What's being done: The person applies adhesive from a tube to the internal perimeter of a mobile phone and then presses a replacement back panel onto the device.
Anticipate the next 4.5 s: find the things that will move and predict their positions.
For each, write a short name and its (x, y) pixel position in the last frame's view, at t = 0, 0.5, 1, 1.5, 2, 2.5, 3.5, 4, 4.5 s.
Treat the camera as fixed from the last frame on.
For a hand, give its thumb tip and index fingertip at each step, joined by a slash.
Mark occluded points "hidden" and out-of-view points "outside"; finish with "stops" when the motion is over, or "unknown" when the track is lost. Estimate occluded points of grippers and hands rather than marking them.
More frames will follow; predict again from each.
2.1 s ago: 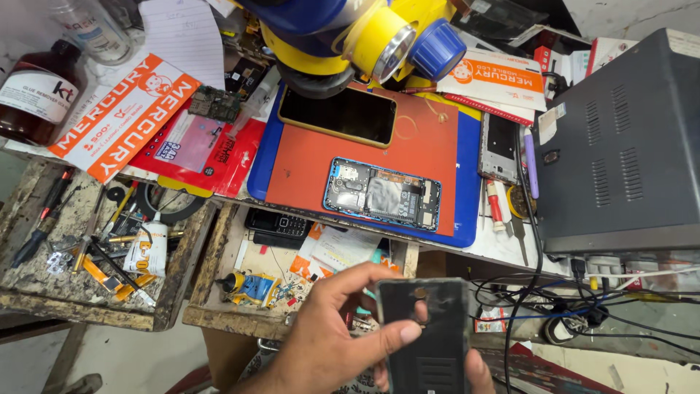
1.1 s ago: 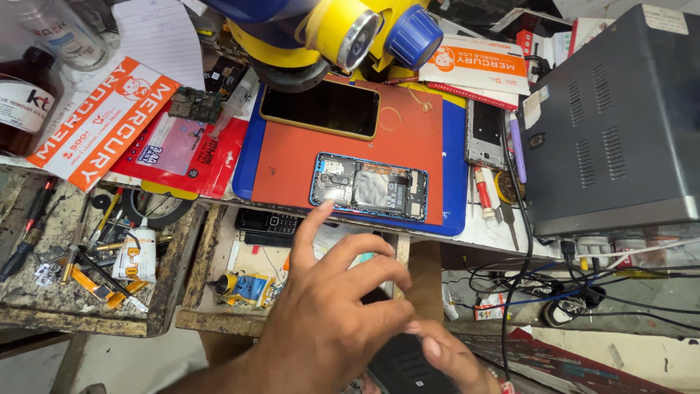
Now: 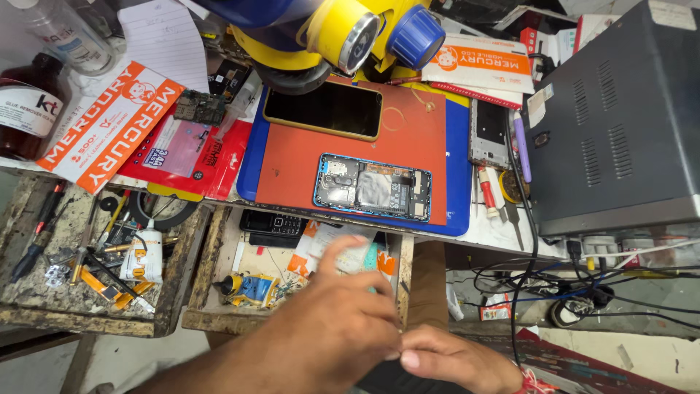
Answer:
blue phone back panel with black inner side: (394, 379) (411, 369) (411, 319) (417, 270) (387, 239) (419, 247) (418, 256) (393, 244) (375, 237)
left hand: (377, 352)/(381, 352) (384, 339)/(378, 333) (382, 289)/(375, 281) (393, 245)/(401, 233) (354, 220)/(363, 209) (395, 229)/(404, 218) (398, 236)/(405, 235) (362, 232)/(372, 220) (325, 223)/(334, 206)
right hand: (416, 357)/(396, 351) (418, 349)/(388, 359) (419, 295)/(379, 321) (412, 225)/(418, 217) (441, 217)/(444, 213) (423, 217)/(430, 212) (412, 220)/(421, 215) (430, 222)/(437, 218) (462, 213)/(458, 206)

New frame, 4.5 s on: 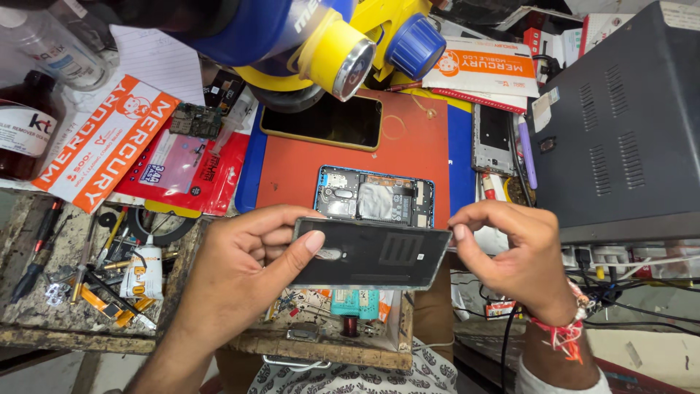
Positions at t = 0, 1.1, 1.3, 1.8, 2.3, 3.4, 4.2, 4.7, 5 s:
blue phone back panel with black inner side: (370, 254) (375, 261) (381, 257) (392, 274) (395, 279) (385, 264) (352, 246) (310, 239) (330, 253)
left hand: (318, 242)/(327, 223) (365, 263)/(371, 249) (374, 264)/(375, 247) (390, 263)/(387, 247) (392, 269)/(389, 248) (380, 256)/(371, 234) (355, 242)/(345, 223) (299, 238)/(280, 219) (335, 259)/(322, 238)
right hand: (458, 226)/(454, 219) (429, 228)/(420, 214) (435, 223)/(428, 205) (417, 229)/(412, 211) (419, 232)/(415, 215) (412, 243)/(411, 226) (406, 251)/(403, 232) (435, 253)/(424, 252) (423, 250)/(416, 246)

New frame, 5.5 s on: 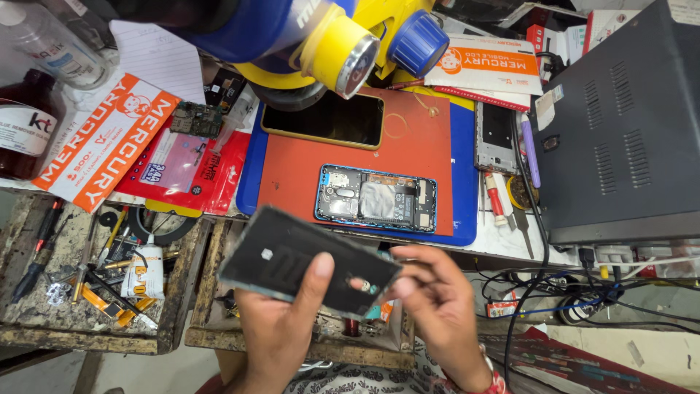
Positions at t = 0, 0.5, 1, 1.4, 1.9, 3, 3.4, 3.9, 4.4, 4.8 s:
blue phone back panel with black inner side: (308, 265) (377, 322) (485, 350) (427, 211) (367, 196) (371, 198) (373, 197) (370, 197) (367, 194) (397, 202)
blue-framed smartphone body: (376, 198) (376, 198) (376, 198) (376, 198) (368, 205) (371, 207) (374, 206) (371, 205) (367, 201) (395, 210)
thin tan rubber band: (396, 126) (396, 126) (396, 126) (396, 126) (396, 126) (396, 126) (396, 126) (392, 124) (392, 336) (461, 219)
left hand: (324, 264)/(323, 256) (365, 308)/(382, 291) (388, 324)/(392, 310) (325, 292)/(339, 250) (323, 220)/(319, 159) (328, 217)/(334, 158) (333, 218)/(338, 169) (333, 216)/(333, 171) (385, 345)/(382, 320) (381, 240)/(396, 175)
right hand: (407, 287)/(402, 261) (480, 365)/(460, 334) (538, 324)/(462, 320) (414, 259)/(431, 205) (376, 236)/(363, 201) (384, 229)/(365, 198) (377, 241)/(371, 201) (385, 144)/(396, 132) (408, 322)/(422, 313) (437, 240)/(449, 207)

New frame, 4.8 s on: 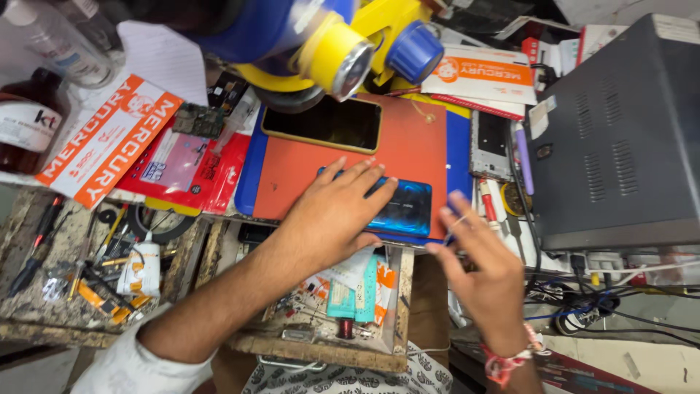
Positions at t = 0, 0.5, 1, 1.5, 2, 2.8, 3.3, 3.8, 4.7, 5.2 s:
blue phone back panel with black inner side: (394, 206) (389, 207) (384, 226) (447, 221) hidden hidden hidden hidden (423, 274) (428, 284)
blue-framed smartphone body: (392, 213) (389, 212) (381, 211) (445, 212) (370, 266) (393, 272) (432, 302) (398, 214) (425, 283) (428, 289)
thin tan rubber band: (457, 223) (421, 219) (435, 202) (451, 207) (405, 254) (395, 286) (408, 288) (370, 215) (422, 262) (436, 278)
left hand: (378, 243)/(393, 179) (368, 233)/(384, 188) (397, 234)/(429, 202) (407, 236)/(429, 205) (363, 245)/(347, 191) (366, 307)/(348, 214) (357, 280)/(368, 250) (330, 216)/(341, 198) (361, 297)/(361, 291) (355, 309)/(347, 318)
right hand: (432, 244)/(445, 211) (427, 234)/(413, 208) (430, 230)/(432, 203) (428, 234)/(474, 200) (410, 310)/(446, 308) (432, 305)/(430, 288) (472, 366)/(438, 303) (442, 336)/(471, 363) (487, 306)/(471, 240) (511, 291)/(481, 221)

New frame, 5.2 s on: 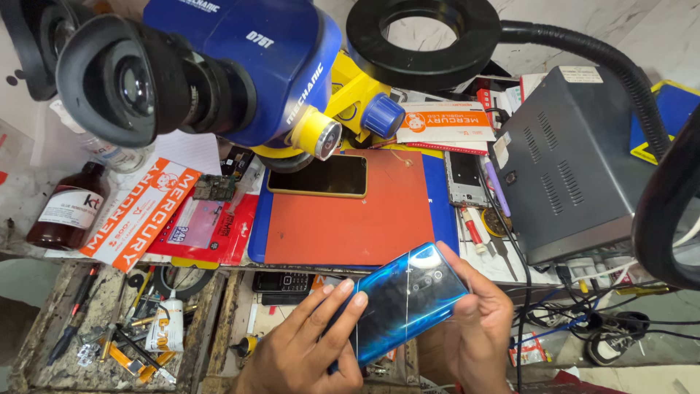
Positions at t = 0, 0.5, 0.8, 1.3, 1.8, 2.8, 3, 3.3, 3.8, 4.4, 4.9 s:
blue phone back panel with black inner side: (399, 302) (394, 323) (384, 320) hidden hidden hidden hidden hidden hidden hidden hidden
blue-framed smartphone body: (399, 306) (394, 327) (384, 323) (355, 253) (291, 225) outside (376, 376) (394, 357) (366, 308) (363, 297) (358, 303)
thin tan rubber band: (408, 298) (366, 334) (341, 356) (294, 295) (237, 275) (398, 335) (390, 330) (404, 326) (337, 323) (370, 297) (361, 310)
left hand: (343, 335)/(336, 343) (338, 352)/(352, 324) (329, 350)/(339, 325) (326, 298)/(314, 284) (275, 269)/(266, 255) outside/(351, 387) (337, 380)/(341, 357) (340, 355)/(331, 331) (334, 333)/(323, 333) (333, 326)/(323, 323) (309, 330)/(318, 284)
right hand: (465, 298)/(442, 247) (480, 279)/(448, 278) (441, 279)/(422, 254) (355, 316)/(359, 309) (453, 314)/(460, 340) (432, 344)/(451, 313) (471, 338)/(465, 327) (466, 351)/(469, 342) (440, 300)/(443, 292) (427, 292)/(442, 259) (406, 300)/(404, 280)

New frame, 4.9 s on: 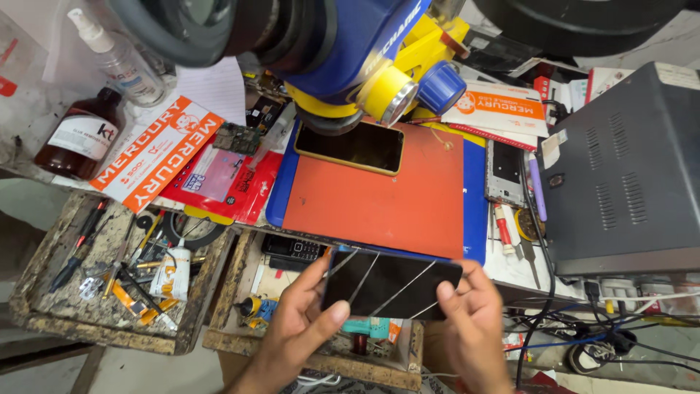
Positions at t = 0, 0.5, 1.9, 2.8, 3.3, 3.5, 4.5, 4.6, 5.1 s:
blue-framed smartphone body: (392, 286) (348, 282) (351, 270) (403, 348) (408, 345) (410, 341) (383, 258) (376, 269) (315, 267)
thin tan rubber band: (394, 293) (348, 286) (351, 248) (365, 308) (375, 351) (379, 349) (380, 254) (376, 261) (319, 267)
thin tan rubber band: (448, 146) (451, 140) (403, 316) (418, 341) (422, 333) (422, 327) (396, 245) (390, 251) (357, 280)
left hand: (342, 308)/(352, 259) (345, 282)/(319, 234) (365, 298)/(360, 294) (385, 363)/(415, 317) (386, 346)/(406, 307) (388, 346)/(408, 301) (387, 279)/(368, 244) (385, 282)/(365, 247) (304, 242)/(275, 228)
right hand: (440, 291)/(439, 268) (446, 144)/(461, 132) (485, 355)/(478, 378) (440, 369)/(407, 329) (477, 324)/(468, 331) (479, 313)/(461, 323) (369, 317)/(390, 276) (372, 326)/(386, 285) (373, 344)/(372, 333)

